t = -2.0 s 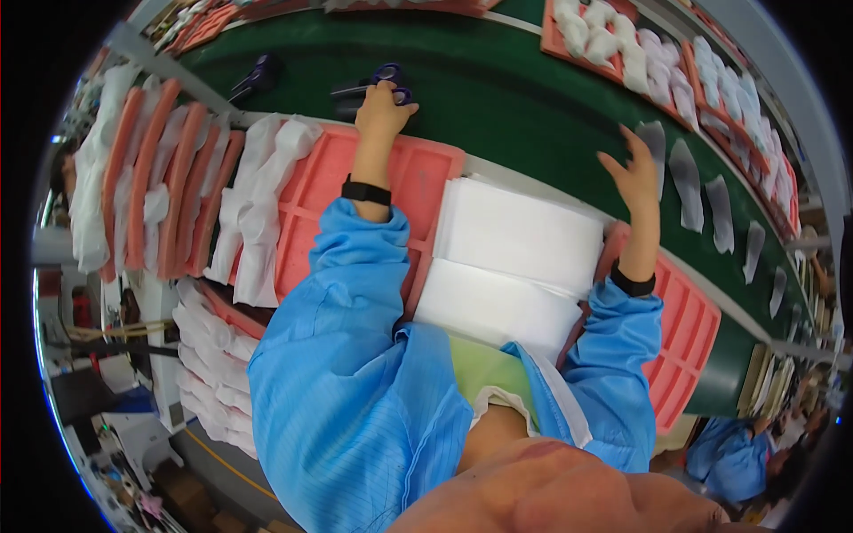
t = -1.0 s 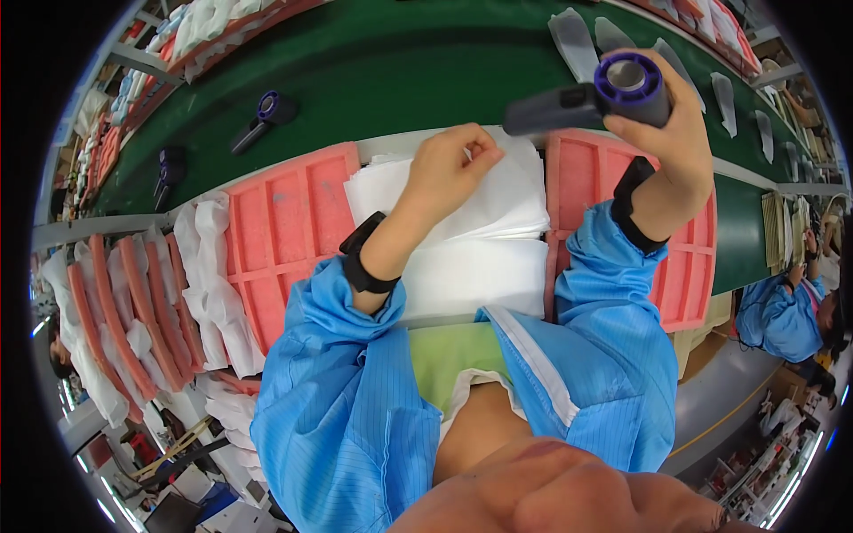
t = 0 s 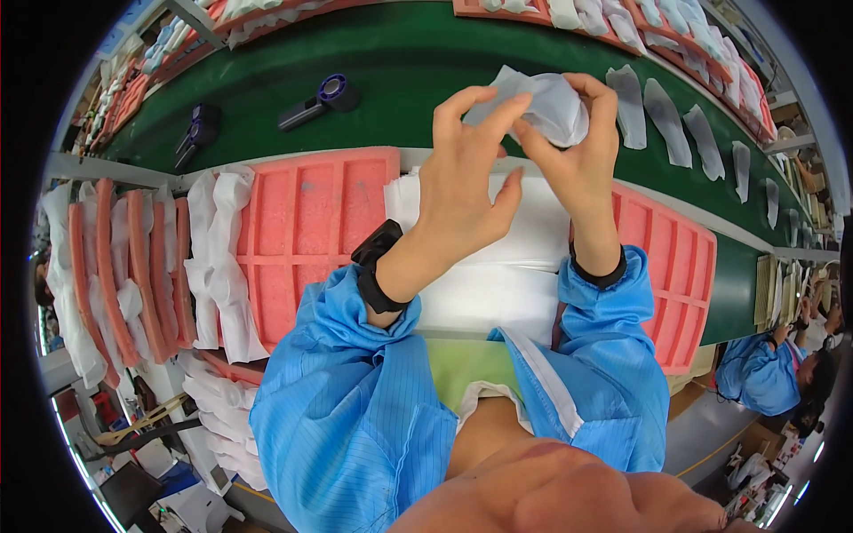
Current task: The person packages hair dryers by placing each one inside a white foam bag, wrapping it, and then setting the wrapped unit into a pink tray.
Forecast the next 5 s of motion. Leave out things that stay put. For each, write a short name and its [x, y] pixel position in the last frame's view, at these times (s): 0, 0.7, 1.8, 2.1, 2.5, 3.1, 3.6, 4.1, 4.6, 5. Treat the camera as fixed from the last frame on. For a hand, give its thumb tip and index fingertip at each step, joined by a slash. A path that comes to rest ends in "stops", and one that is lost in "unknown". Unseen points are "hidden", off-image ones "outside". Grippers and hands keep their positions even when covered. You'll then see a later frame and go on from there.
gray and purple hair dryer: [553, 115] [482, 102] hidden hidden hidden hidden hidden hidden hidden hidden
gray and purple hair dryer: [328, 96] [328, 96] [506, 114] [632, 105] [655, 133] [661, 164] [489, 144] [536, 126] [506, 129] [505, 128]
white foam bag: [536, 107] [492, 87] [615, 114] stops
white foam bag: hidden hidden hidden hidden [492, 208] [494, 192] [451, 97] [507, 100] [486, 109] [519, 100]
left hand: [529, 173]/[526, 120] [486, 132]/[448, 93] [516, 135]/[495, 81] [547, 218]/[535, 197] [531, 218]/[518, 207] [517, 160]/[507, 164] [447, 101]/[444, 95] [504, 165]/[531, 138] [494, 144]/[490, 74] [493, 170]/[482, 104]
right hand: [509, 136]/[554, 73] [521, 134]/[526, 102] [501, 129]/[520, 77] [597, 104]/[636, 77] [621, 135]/[653, 96] [633, 174]/[654, 120] [486, 160]/[489, 93] [517, 134]/[539, 70] [480, 166]/[528, 107] [495, 158]/[507, 111]

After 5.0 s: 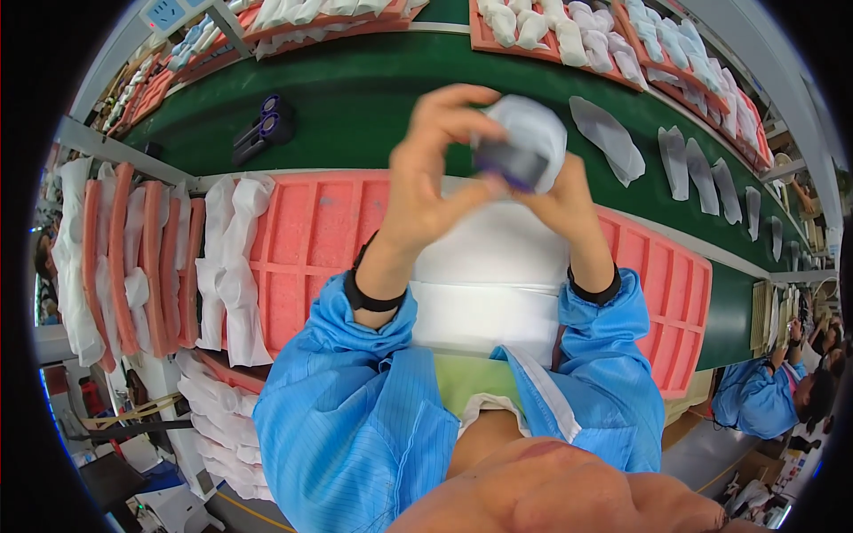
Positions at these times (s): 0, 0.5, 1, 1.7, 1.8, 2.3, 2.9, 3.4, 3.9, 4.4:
gray and purple hair dryer: [514, 155] [528, 135] hidden hidden hidden hidden hidden hidden hidden hidden
gray and purple hair dryer: [269, 129] [269, 129] [269, 129] [518, 159] [559, 152] [666, 169] [557, 159] [580, 141] [495, 166] [518, 121]
white foam bag: [528, 131] [522, 125] [543, 116] [681, 171] stops
white foam bag: hidden hidden hidden hidden hidden [499, 235] [509, 137] [545, 131] [513, 143] [526, 121]
left hand: [502, 192]/[495, 133] [515, 171]/[494, 160] [352, 78]/[322, 73] [519, 176]/[510, 125] [543, 191]/[534, 145] [545, 243]/[532, 230] [495, 136]/[499, 142] [537, 211]/[551, 182] [507, 177]/[491, 116] [505, 152]/[481, 137]
right hand: [503, 185]/[515, 141] [515, 165]/[530, 137] [557, 145]/[566, 119] [506, 174]/[522, 127] [535, 164]/[554, 124] [612, 170]/[634, 129] [530, 189]/[538, 123] [534, 149]/[574, 104] [496, 201]/[508, 144] [512, 171]/[526, 138]

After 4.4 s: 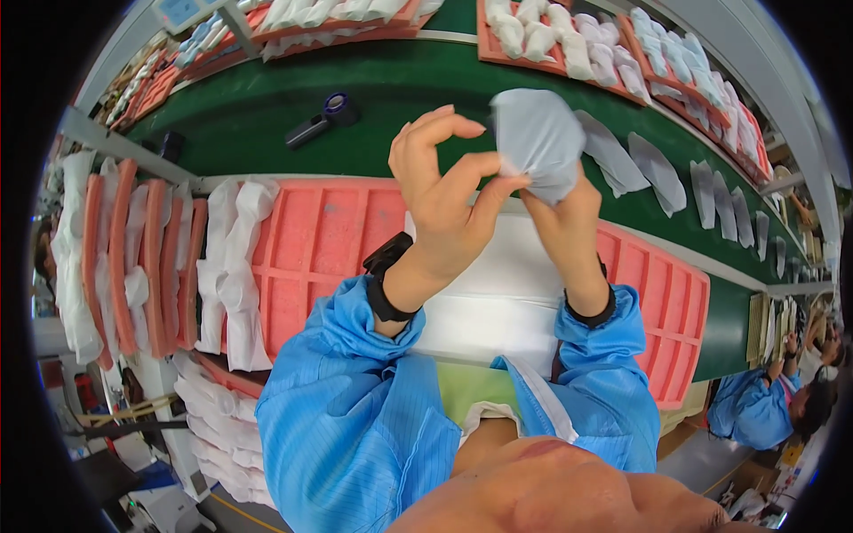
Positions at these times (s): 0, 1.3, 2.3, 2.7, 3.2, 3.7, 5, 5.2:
gray and purple hair dryer: [332, 112] [616, 149] [558, 182] [516, 193] [580, 170] [505, 193] hidden hidden
white foam bag: [538, 139] [634, 164] stops
white foam bag: hidden [494, 243] [521, 159] [514, 164] [585, 156] [543, 175] [610, 144] [614, 153]
left hand: [517, 170]/[495, 153] [559, 247]/[554, 222] [498, 149]/[496, 152] [505, 162]/[493, 142] [545, 214]/[558, 177] [527, 216]/[520, 151] [556, 224]/[550, 218] [549, 260]/[541, 252]
right hand: [521, 187]/[536, 154] [584, 150]/[617, 122] [537, 198]/[560, 143] [506, 210]/[511, 145] [541, 168]/[578, 137] [504, 208]/[522, 163] [577, 157]/[571, 138] [551, 160]/[547, 153]

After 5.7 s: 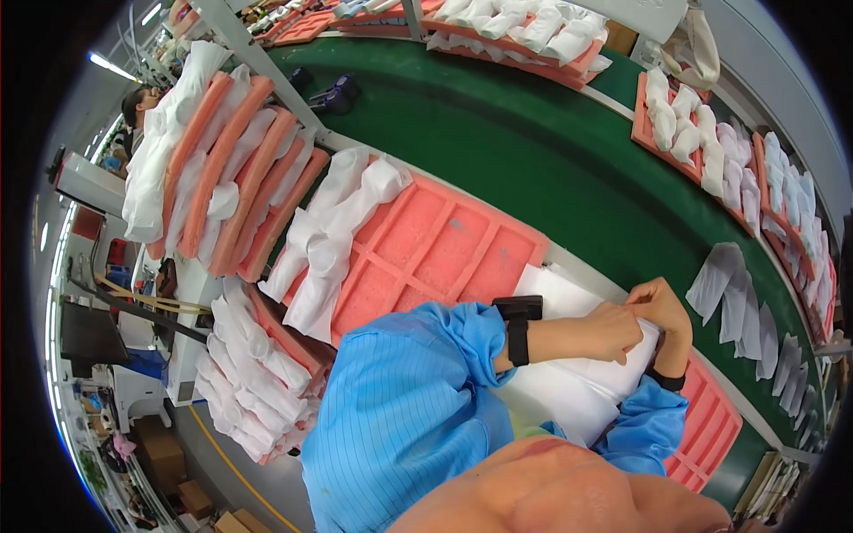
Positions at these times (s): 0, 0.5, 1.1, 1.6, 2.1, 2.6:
right hand: [624, 310]/[625, 308] [621, 318]/[623, 315] [618, 321]/[622, 318] [615, 318]/[618, 315] [618, 310]/[616, 301] [675, 372]/[689, 367]

